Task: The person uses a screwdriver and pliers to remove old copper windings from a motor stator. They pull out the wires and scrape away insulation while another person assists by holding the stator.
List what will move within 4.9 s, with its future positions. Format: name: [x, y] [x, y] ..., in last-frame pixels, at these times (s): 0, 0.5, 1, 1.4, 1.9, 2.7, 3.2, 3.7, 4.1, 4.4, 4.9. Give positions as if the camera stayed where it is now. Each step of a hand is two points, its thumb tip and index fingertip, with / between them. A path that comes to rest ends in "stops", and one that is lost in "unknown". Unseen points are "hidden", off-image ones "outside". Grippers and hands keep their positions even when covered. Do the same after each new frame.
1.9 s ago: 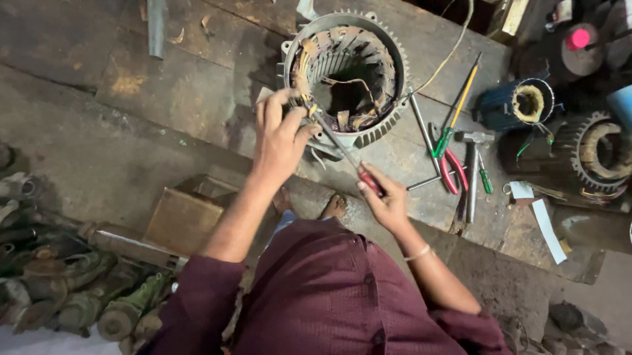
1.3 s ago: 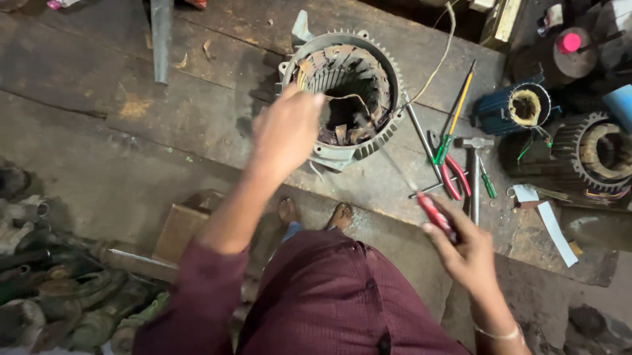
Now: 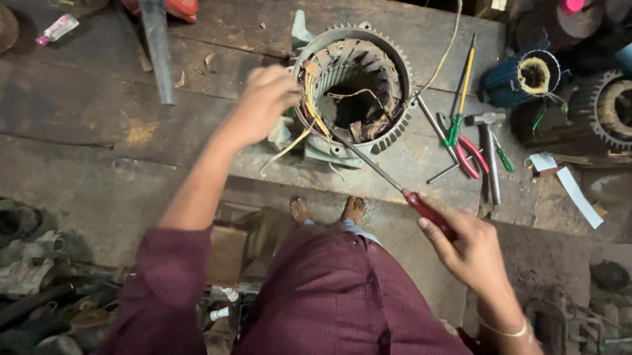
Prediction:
red-handled screwdriver: [397, 187] [411, 159] [423, 138] [365, 208] [390, 149] [358, 155] [466, 152] [427, 150] [426, 145] [444, 159] [437, 157]
yellow-sleeved stator lead wires: [294, 142] [322, 136] [328, 106] [313, 106] [289, 115] [282, 116] [283, 77] [290, 72] [290, 142] [275, 92] [248, 109]
left hand: [294, 105]/[297, 96] [321, 146]/[320, 133] [332, 108]/[337, 95] [301, 100]/[300, 86] [295, 138]/[294, 131] [315, 139]/[298, 124] [258, 66]/[269, 85] [275, 58]/[267, 26] [293, 152]/[288, 156] [273, 92]/[280, 93] [302, 131]/[307, 108]
right hand: [423, 225]/[429, 204] [473, 180]/[430, 157] [488, 145]/[433, 134] [397, 210]/[375, 200] [419, 175]/[404, 147] [379, 184]/[379, 157] [482, 192]/[486, 170] [443, 181]/[447, 156] [440, 179]/[444, 153] [452, 196]/[458, 178] [446, 186]/[454, 171]

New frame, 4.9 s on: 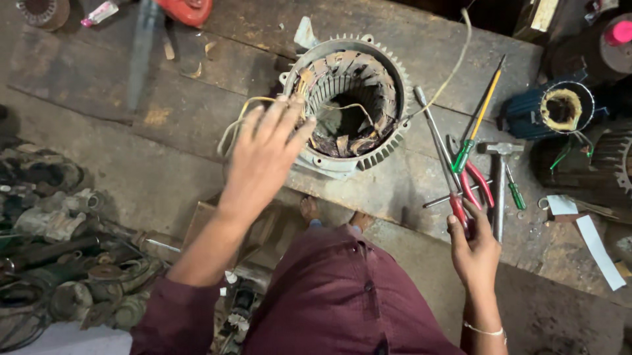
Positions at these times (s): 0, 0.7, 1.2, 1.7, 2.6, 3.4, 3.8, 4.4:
red-handled screwdriver: [448, 185] [412, 158] stops
yellow-sleeved stator lead wires: [242, 112] [242, 112] [242, 112] [242, 112] [242, 112] [242, 112] [275, 97] [270, 106]
left hand: [290, 144]/[299, 122] [264, 158]/[263, 146] [247, 187]/[241, 178] [247, 198]/[244, 188] [286, 121]/[274, 94] [219, 53]/[204, 10] [272, 82]/[267, 90] [268, 109]/[264, 108]
right hand: [453, 219]/[466, 203] [447, 188]/[454, 173] outside outside [395, 242]/[387, 219] [410, 184]/[428, 169] [413, 183]/[429, 167] [414, 184]/[429, 176]

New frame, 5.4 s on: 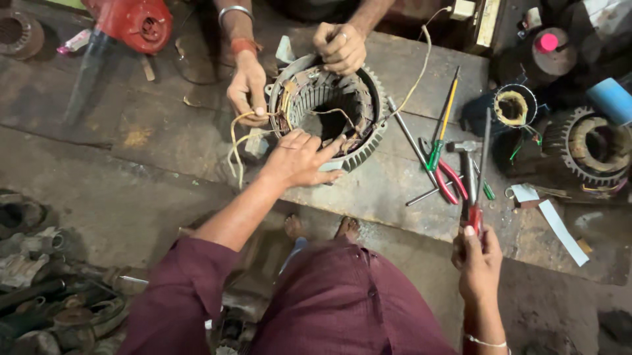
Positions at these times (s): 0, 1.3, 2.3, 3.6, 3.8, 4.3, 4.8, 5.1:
red-handled screwdriver: [477, 195] [354, 170] [268, 141] [371, 189] [377, 188] [405, 153] [394, 143] [393, 144]
left hand: [340, 172]/[341, 135] [264, 215]/[258, 202] [262, 172]/[268, 160] [321, 142]/[325, 116] [330, 144]/[323, 138] [325, 145]/[318, 141] [326, 142]/[310, 151] [321, 144]/[308, 153]
right hand: [469, 228]/[465, 228] [373, 211]/[376, 181] [258, 187]/[274, 148] [375, 213]/[384, 195] [384, 211]/[393, 191] [429, 189]/[420, 156] [407, 160]/[402, 137] [425, 179]/[420, 156]

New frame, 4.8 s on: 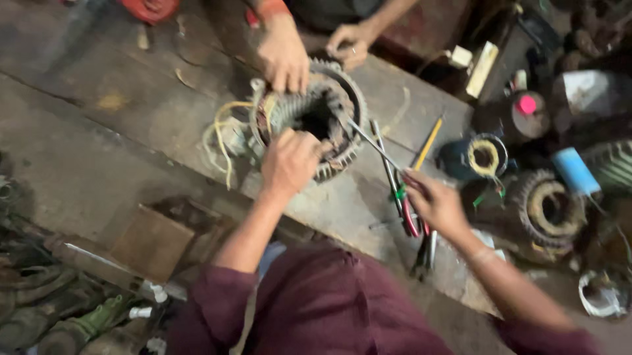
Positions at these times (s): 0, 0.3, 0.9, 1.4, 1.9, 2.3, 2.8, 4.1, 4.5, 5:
red-handled screwdriver: [393, 165] [391, 166] [408, 162] [387, 150] [384, 143] [407, 185] [393, 190] [372, 201] [379, 208] [383, 201]
yellow-sleeved stator lead wires: [219, 120] [219, 120] [219, 120] [219, 120] [219, 120] [219, 120] [219, 120] [242, 110] stops
left hand: [330, 148]/[313, 153] [326, 149]/[311, 154] [329, 122]/[309, 119] [343, 123]/[332, 128] [352, 132]/[342, 133] [325, 109]/[320, 107] [325, 203]/[323, 170] [251, 135]/[253, 123] [223, 92]/[226, 95] [242, 126]/[231, 117]
right hand: [401, 183]/[402, 161] [414, 205]/[413, 182] [418, 194]/[422, 171] [401, 175]/[398, 151] [387, 160]/[388, 141] [414, 213]/[421, 192] [401, 222]/[410, 198] [375, 237]/[389, 219] [378, 241]/[395, 226] [380, 235]/[397, 215]

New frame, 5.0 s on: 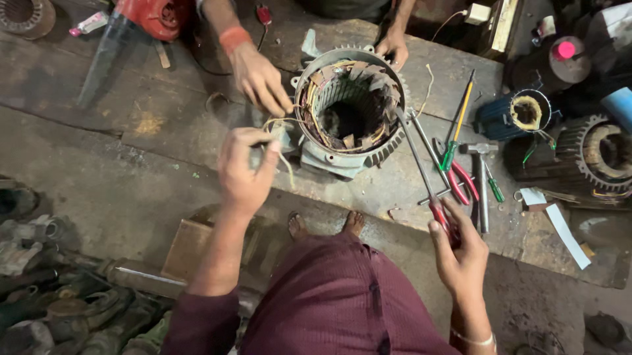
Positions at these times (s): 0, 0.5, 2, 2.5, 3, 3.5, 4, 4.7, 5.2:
red-handled screwdriver: [429, 189] [368, 124] [368, 128] [384, 125] [369, 114] [367, 119] [365, 115] [386, 151] [425, 193]
yellow-sleeved stator lead wires: [272, 128] [259, 120] stops
left hand: [277, 143]/[265, 137] [323, 124]/[320, 113] [329, 85]/[321, 62] [337, 107]/[329, 109] [338, 104]/[332, 104] [334, 101]/[329, 100] [330, 101]/[325, 98] [317, 82]/[313, 76] [334, 63]/[332, 72]
right hand: [433, 224]/[447, 201] [378, 153]/[385, 131] [372, 160]/[384, 143] [392, 165]/[402, 136] [377, 150]/[379, 121] [371, 152]/[375, 126] [368, 143]/[372, 119] [391, 185]/[398, 162] [425, 231]/[434, 209]

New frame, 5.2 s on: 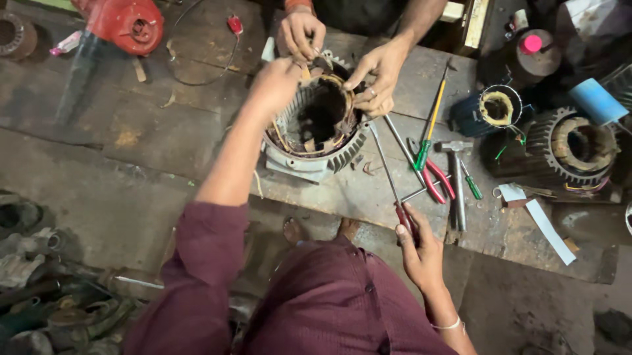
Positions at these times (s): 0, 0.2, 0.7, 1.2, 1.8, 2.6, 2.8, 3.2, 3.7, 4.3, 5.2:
red-handled screwdriver: [394, 191] [393, 194] [404, 194] [431, 199] [421, 196] [386, 168] stops
yellow-sleeved stator lead wires: [228, 132] [228, 132] [228, 132] [271, 95] [276, 79] [247, 113] [245, 144] [251, 127] [253, 120] [226, 115] [226, 115]
left hand: [301, 72]/[301, 80] [308, 43]/[311, 50] [270, 111]/[268, 105] [279, 111]/[270, 111] [283, 89]/[285, 91] [246, 121]/[245, 114] [248, 124]/[245, 119] [252, 126]/[253, 130] [256, 124]/[254, 130] [314, 180]/[303, 147] [295, 141]/[284, 127]
right hand: [400, 229]/[408, 207] [400, 228]/[407, 205] [410, 226]/[417, 204] [433, 228]/[440, 207] [429, 226]/[434, 205] [399, 198]/[397, 177] [395, 192]/[400, 175] [393, 196]/[399, 180] [395, 197]/[401, 180] [393, 196]/[411, 178] [393, 196]/[399, 179]

